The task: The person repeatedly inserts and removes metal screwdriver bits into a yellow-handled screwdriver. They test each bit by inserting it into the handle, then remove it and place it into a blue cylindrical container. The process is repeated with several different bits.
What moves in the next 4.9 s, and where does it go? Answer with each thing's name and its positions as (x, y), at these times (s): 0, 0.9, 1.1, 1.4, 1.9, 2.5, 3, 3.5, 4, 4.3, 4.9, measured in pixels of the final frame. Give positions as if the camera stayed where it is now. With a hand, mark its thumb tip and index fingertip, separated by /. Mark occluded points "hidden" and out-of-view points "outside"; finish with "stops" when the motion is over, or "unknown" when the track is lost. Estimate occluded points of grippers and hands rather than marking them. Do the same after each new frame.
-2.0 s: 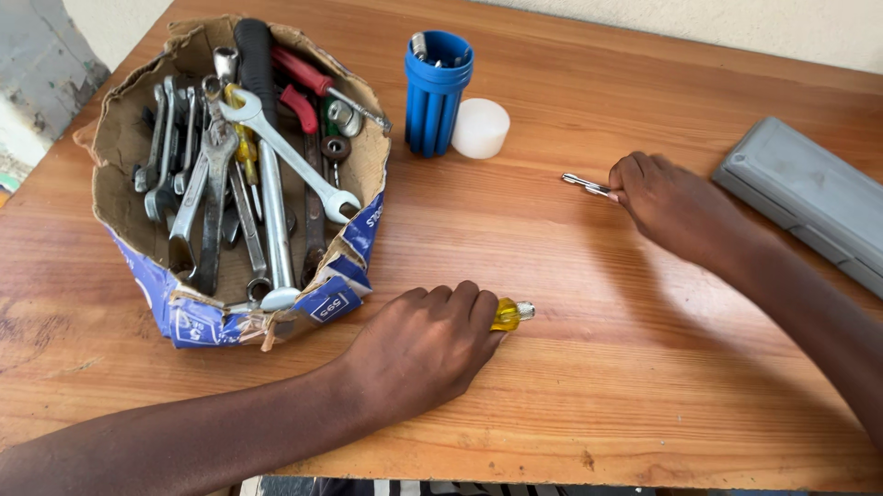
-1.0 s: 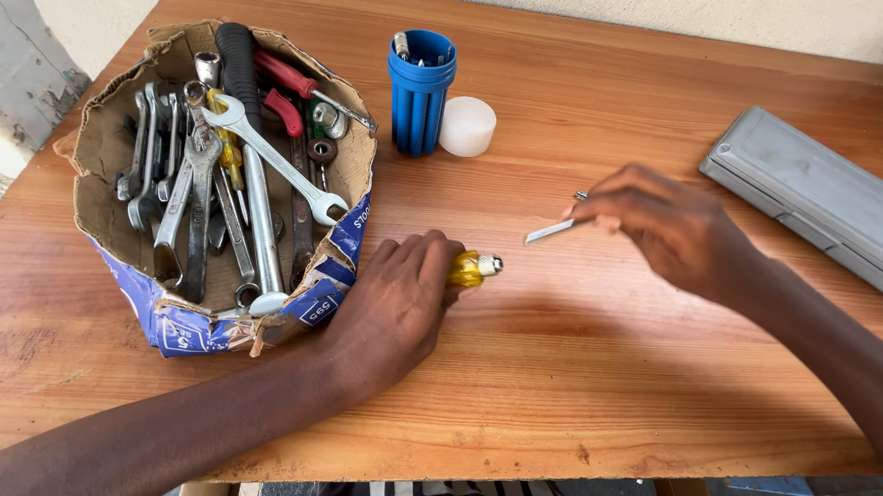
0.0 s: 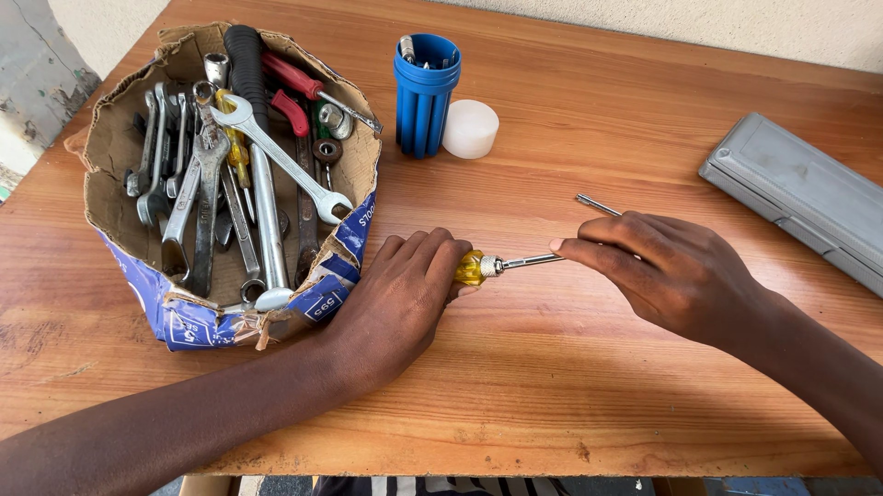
yellow screwdriver handle: (466, 269) (473, 286) (478, 291) (471, 284) (469, 277) (467, 277) (464, 278) (470, 292) (478, 306) (494, 310) (488, 305)
flat-tip metal screwdriver bit: (546, 258) (529, 281) (513, 290) (548, 275) (554, 262) (551, 263) (566, 266) (551, 284) (548, 304) (538, 304) (518, 303)
left hand: (451, 285)/(461, 253) (455, 301)/(449, 281) (456, 299)/(449, 285) (448, 298)/(446, 289) (452, 293)/(448, 284) (455, 294)/(451, 268) (456, 297)/(457, 263) (462, 306)/(466, 272) (442, 317)/(468, 283) (460, 301)/(470, 287) (448, 310)/(455, 296)
right hand: (594, 258)/(569, 248) (564, 295)/(540, 269) (557, 299)/(527, 274) (556, 291)/(539, 232) (601, 259)/(584, 232) (585, 273)/(577, 240) (598, 280)/(600, 250) (583, 273)/(579, 264) (575, 290)/(578, 280) (531, 309)/(523, 283) (513, 345)/(517, 297)

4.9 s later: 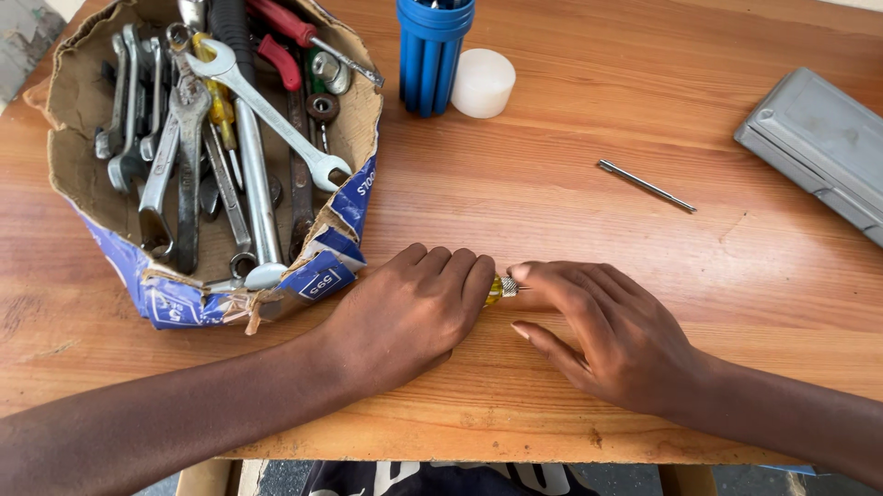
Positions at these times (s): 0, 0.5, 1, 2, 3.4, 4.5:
yellow screwdriver handle: (494, 289) (486, 285) (483, 285) (509, 306) (496, 315) (497, 302)
left hand: (450, 294)/(458, 279) (438, 291)/(454, 276) (432, 296)/(450, 279) (461, 313)/(477, 279) (473, 320)/(461, 300) (469, 306)/(461, 295)
right hand: (519, 332)/(525, 282) (519, 346)/(536, 285) (525, 339)/(544, 268) (526, 319)/(521, 283) (519, 328)/(522, 289) (542, 318)/(545, 284)

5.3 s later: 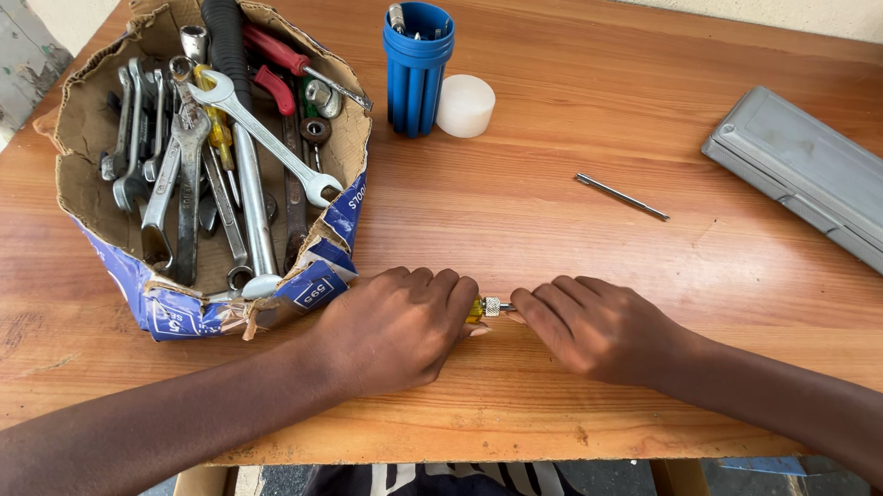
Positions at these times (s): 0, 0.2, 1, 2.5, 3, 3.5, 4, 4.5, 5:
yellow screwdriver handle: (475, 310) (480, 308) (491, 320) (492, 317) (472, 312) (470, 289) (500, 293) (676, 121) (729, 136)
flat-tip metal screwdriver bit: (508, 307) (510, 304) hidden (523, 314) (512, 308) (480, 271) (445, 228) (510, 149) (597, 238)
left hand: (448, 319)/(443, 306) (447, 313)/(443, 305) (463, 324)/(442, 326) (451, 312)/(448, 292) (468, 339)/(445, 315) (472, 301)/(458, 289) (490, 295)/(490, 254) (491, 339)/(486, 293) (488, 359)/(481, 315)
right hand: (530, 309)/(522, 286) (519, 329)/(507, 285) (528, 321)/(516, 292) (546, 334)/(518, 305) (552, 324)/(532, 294) (530, 299)/(525, 278) (509, 318)/(515, 277) (686, 136)/(711, 101) (758, 119)/(761, 117)

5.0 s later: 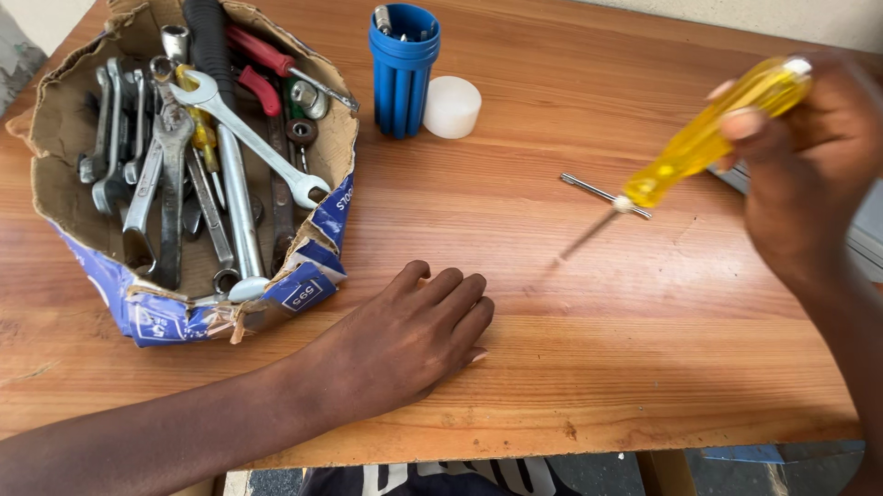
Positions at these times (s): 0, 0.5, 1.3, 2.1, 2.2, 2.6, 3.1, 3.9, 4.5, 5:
yellow screwdriver handle: (715, 132) (701, 124) (709, 138) (710, 139) (708, 145) (633, 220) (535, 273) (507, 316) (503, 325) (527, 210)
flat-tip metal screwdriver bit: (586, 236) (582, 226) (586, 228) (585, 228) (583, 230) (506, 305) (458, 287) hidden hidden (459, 281)
left hand: (479, 358)/(471, 314) (483, 364)/(464, 323) (481, 360)/(466, 315) (477, 357)/(468, 316) (477, 358)/(471, 314) (484, 328)/(478, 256) (406, 312)/(434, 287) (444, 324)/(443, 316) (440, 341)/(449, 329) (448, 298)/(456, 300)
right hand: (743, 115)/(746, 113) (695, 124)/(746, 46) (694, 136)/(734, 64) (693, 134)/(736, 103) (699, 144)/(734, 103) (653, 205)/(670, 155) (537, 280)/(537, 246) (500, 328)/(497, 295) (502, 327)/(501, 304) (489, 306)/(489, 281)

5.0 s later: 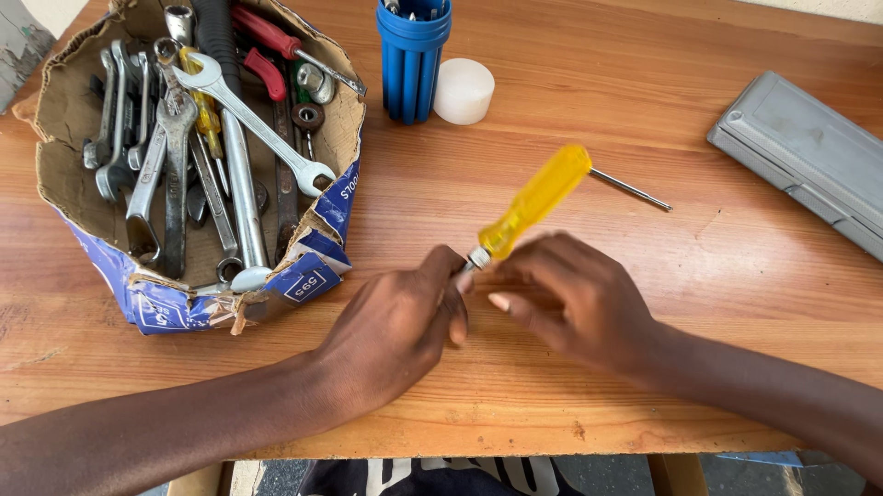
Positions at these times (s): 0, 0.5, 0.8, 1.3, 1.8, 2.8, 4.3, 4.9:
yellow screwdriver handle: (535, 201) (516, 215) (482, 214) (468, 296) (465, 315) (469, 307) stops
flat-tip metal screwdriver bit: (464, 273) (486, 361) (563, 327) (523, 293) (625, 296) hidden hidden (515, 300)
left hand: (452, 290)/(460, 292) (495, 342)/(470, 327) (468, 315)/(483, 300) (471, 324)/(424, 297) (484, 336)/(437, 321) (480, 334)/(437, 322) (472, 335)/(426, 316) (467, 334)/(422, 320)
right hand: (494, 299)/(495, 273) (508, 303)/(481, 281) (530, 285)/(503, 283) (513, 317)/(512, 287) (519, 319)/(527, 304) (524, 296)/(514, 280) (503, 313)/(498, 297) (524, 302)/(506, 294)

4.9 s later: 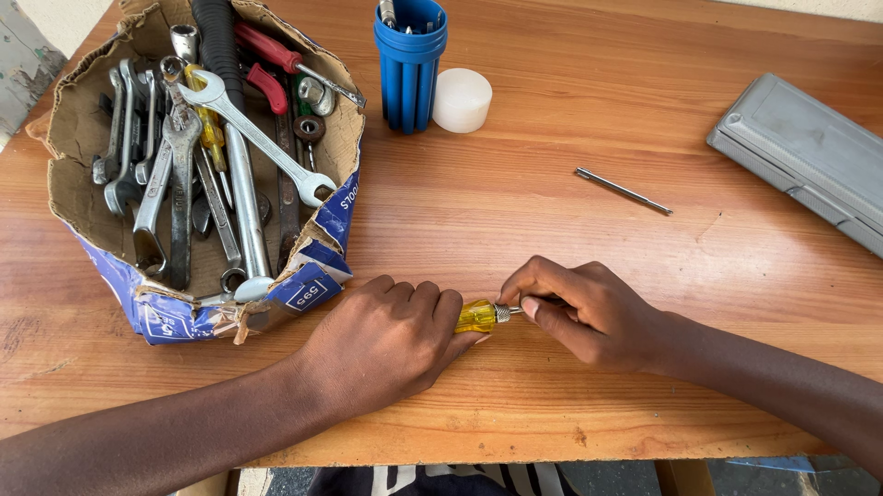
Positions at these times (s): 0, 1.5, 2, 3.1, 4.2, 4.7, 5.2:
flat-tip metal screwdriver bit: (519, 310) (526, 313) (522, 314) (533, 308) (668, 94) (555, 16) outside
left hand: (471, 345)/(426, 331) (473, 348)/(429, 327) (471, 348)/(428, 327) (473, 338)/(427, 318) (474, 329)/(436, 308) (473, 337)/(434, 314) (471, 343)/(432, 316)
right hand: (527, 312)/(510, 304) (509, 338)/(499, 300) (516, 330)/(496, 304) (515, 324)/(522, 290) (669, 90)/(681, 79) unknown

